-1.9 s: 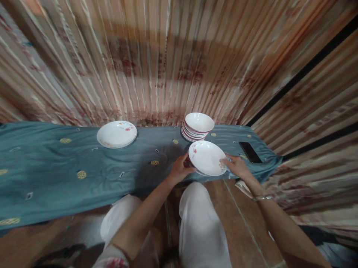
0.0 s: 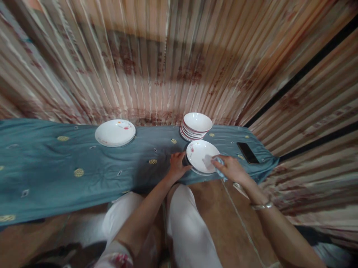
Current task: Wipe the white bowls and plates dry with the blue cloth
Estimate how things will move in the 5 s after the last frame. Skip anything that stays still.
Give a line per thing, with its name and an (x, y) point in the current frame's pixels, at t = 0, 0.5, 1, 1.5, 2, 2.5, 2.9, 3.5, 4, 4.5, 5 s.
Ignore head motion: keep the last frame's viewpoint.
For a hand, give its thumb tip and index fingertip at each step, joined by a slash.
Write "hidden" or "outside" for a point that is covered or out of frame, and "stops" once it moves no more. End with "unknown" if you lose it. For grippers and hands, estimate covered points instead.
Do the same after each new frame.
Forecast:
white floral plate: (115, 132) (115, 132) (115, 132) (115, 134) (121, 142) (142, 151) (150, 159) (151, 157) stops
blue cloth: (220, 170) (160, 158) hidden hidden hidden (159, 149) (160, 155) (158, 166) (143, 165) (137, 155) (144, 145)
left hand: (193, 167)/(186, 152) (148, 150)/(143, 145) (119, 153)/(116, 152) (116, 153)/(116, 152) (119, 153)/(119, 154) (131, 158)/(130, 159) (136, 156)/(138, 160) (133, 151)/(138, 153) (133, 148)/(138, 147) stops
right hand: (212, 161)/(211, 160) (158, 153)/(155, 155) (128, 147)/(125, 145) (126, 148)/(125, 148) (128, 157)/(127, 157) (157, 148)/(157, 143) (156, 160)/(158, 147) (160, 165)/(157, 166) (146, 169)/(136, 165) (138, 159)/(133, 151) (142, 156)/(137, 145)

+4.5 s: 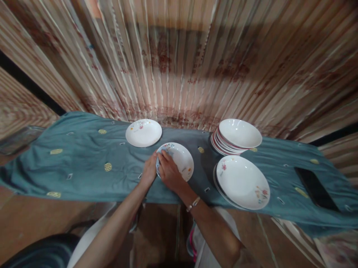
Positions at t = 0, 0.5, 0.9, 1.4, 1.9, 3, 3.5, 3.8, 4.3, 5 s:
blue cloth: (160, 160) (168, 149) (175, 148) (181, 151) (181, 161) (177, 180) (167, 179) (164, 173) (165, 166) (172, 159)
left hand: (157, 154)/(162, 152) (158, 155)/(163, 150) (159, 157)/(163, 151) (159, 158)/(162, 152) (159, 158)/(162, 151) (159, 158)/(163, 151) (160, 159)/(165, 152) (160, 160)/(165, 154) stops
right hand: (160, 165)/(157, 154) (165, 162)/(162, 149) (171, 160)/(166, 148) (177, 160)/(174, 151) (182, 164)/(179, 159) (179, 180)/(178, 179) (170, 181)/(164, 176) (167, 176)/(160, 171) (166, 168)/(161, 163) (174, 162)/(171, 155)

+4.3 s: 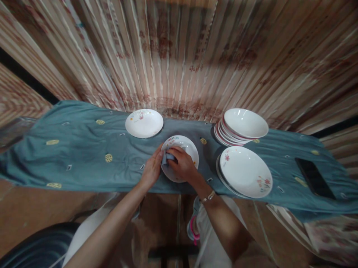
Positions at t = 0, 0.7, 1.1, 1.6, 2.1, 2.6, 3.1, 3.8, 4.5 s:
blue cloth: (167, 156) (174, 150) (182, 153) (186, 165) (183, 174) (174, 176) (166, 161) (173, 142) (185, 143)
right hand: (169, 159)/(163, 153) (176, 153)/(173, 146) (182, 155)/(178, 150) (187, 164)/(185, 161) (183, 173)/(183, 174) (170, 175)/(169, 174) (169, 159)/(162, 152) (177, 142)/(174, 135) (189, 143)/(189, 140)

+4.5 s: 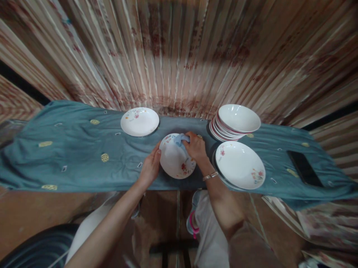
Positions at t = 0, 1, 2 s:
blue cloth: (181, 140) (184, 150) (174, 172)
right hand: (185, 140)/(185, 137) (190, 150)/(191, 151) (180, 173)/(174, 171)

